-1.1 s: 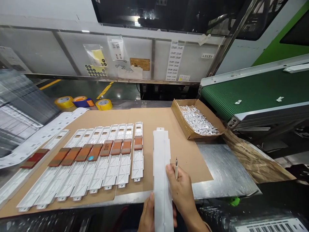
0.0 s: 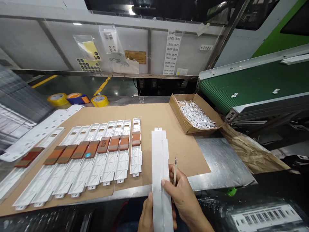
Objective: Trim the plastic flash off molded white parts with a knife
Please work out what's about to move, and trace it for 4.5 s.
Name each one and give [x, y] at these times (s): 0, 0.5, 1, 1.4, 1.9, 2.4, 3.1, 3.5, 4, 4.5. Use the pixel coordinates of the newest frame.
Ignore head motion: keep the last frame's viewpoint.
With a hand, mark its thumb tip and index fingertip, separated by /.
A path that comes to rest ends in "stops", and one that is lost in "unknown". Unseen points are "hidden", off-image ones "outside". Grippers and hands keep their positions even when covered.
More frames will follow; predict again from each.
long white molded plastic parts: [161, 187] [160, 197] [160, 203] [160, 205] stops
white-handled trimming knife: [175, 176] [177, 186] [177, 191] stops
left hand: [149, 191]/[171, 209] [159, 185]/[156, 171] [162, 192]/[163, 175] [161, 194]/[163, 174] [162, 193]/[163, 173] [162, 194]/[163, 174] [163, 189]/[162, 177] [155, 173]/[157, 185] [153, 174]/[159, 182] [163, 195]/[163, 176]
right hand: [160, 178]/[160, 171] [162, 193]/[158, 180] [161, 198]/[157, 187] [160, 198]/[157, 188] [161, 196]/[157, 185] [160, 196]/[157, 185] [161, 195]/[156, 184] [162, 198]/[158, 187] [163, 196]/[158, 188] [163, 195]/[159, 184]

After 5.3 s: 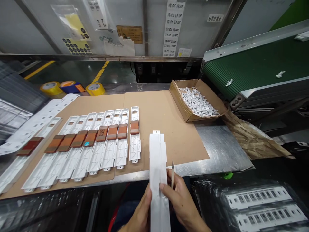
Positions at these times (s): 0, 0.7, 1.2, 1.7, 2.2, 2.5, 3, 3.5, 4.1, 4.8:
long white molded plastic parts: [159, 188] [132, 154] [129, 152] [129, 153] [129, 153] [128, 153] [128, 153] [130, 151] [123, 143] [118, 146]
white-handled trimming knife: [172, 180] [180, 197] [167, 204] [160, 209] [160, 209] [160, 209] [160, 209] [160, 213] [179, 189] [173, 184]
left hand: [150, 185]/[164, 179] [121, 136]/[135, 133] [120, 136]/[126, 138] [120, 136]/[125, 140] [119, 136]/[125, 140] [118, 136]/[124, 140] [118, 136]/[124, 141] [120, 135]/[126, 139] [128, 143]/[126, 136] [130, 143]/[121, 144]
right hand: [159, 181]/[157, 171] [174, 195]/[167, 198] [161, 202]/[160, 212] [155, 202]/[157, 216] [154, 202]/[160, 217] [154, 202]/[159, 218] [153, 202]/[160, 217] [150, 207]/[158, 222] [177, 189]/[174, 174] [173, 187]/[172, 172]

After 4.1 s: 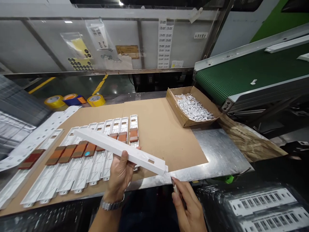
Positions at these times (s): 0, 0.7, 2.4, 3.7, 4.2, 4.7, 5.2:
long white molded plastic parts: [122, 150] [117, 153] [141, 152] [140, 151] [140, 150] [140, 149] [138, 145]
white-handled trimming knife: [177, 193] [171, 189] [178, 190] [167, 200] [167, 200] [167, 200] [167, 210]
left hand: [127, 149]/[125, 143] [128, 150]/[121, 152] [147, 150]/[143, 143] [146, 153]/[142, 143] [147, 153]/[143, 142] [147, 153]/[142, 141] [145, 150]/[141, 139]
right hand: [175, 194]/[171, 179] [171, 192]/[169, 176] [177, 189]/[169, 178] [162, 194]/[166, 208] [161, 195]/[167, 209] [161, 195]/[168, 209] [160, 204]/[167, 218]

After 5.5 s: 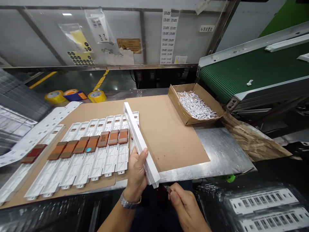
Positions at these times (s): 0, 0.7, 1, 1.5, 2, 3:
long white molded plastic parts: [141, 145] [141, 142] [133, 148] [115, 148] [115, 148] [121, 145]
white-handled trimming knife: [175, 196] [170, 207] [177, 195] [169, 188] [167, 186] [171, 185]
left hand: [148, 147]/[146, 140] [145, 146]/[142, 140] [139, 149]/[131, 144] [142, 153]/[122, 149] [142, 153]/[121, 149] [143, 149]/[125, 147]
right hand: [171, 191]/[172, 204] [165, 201]/[166, 216] [181, 191]/[169, 187] [169, 191]/[165, 178] [167, 189]/[164, 176] [171, 189]/[169, 175]

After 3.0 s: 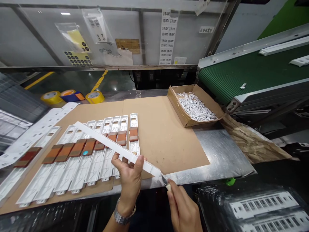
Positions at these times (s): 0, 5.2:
long white molded plastic parts: [118, 150] [161, 159]
white-handled trimming knife: [170, 191] [175, 146]
left hand: [141, 154]/[123, 151] [163, 165]/[166, 158]
right hand: [170, 194]/[168, 180] [171, 144]/[168, 146]

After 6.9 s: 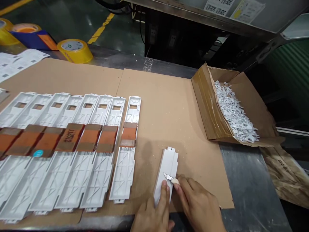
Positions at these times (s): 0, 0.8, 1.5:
white-handled trimming knife: [179, 185] [191, 168] [174, 148]
left hand: [168, 218]/[168, 188] [165, 213]/[168, 190] [165, 210]/[168, 190]
right hand: [178, 185]/[178, 183] [181, 170]/[183, 172] [170, 155]/[175, 162]

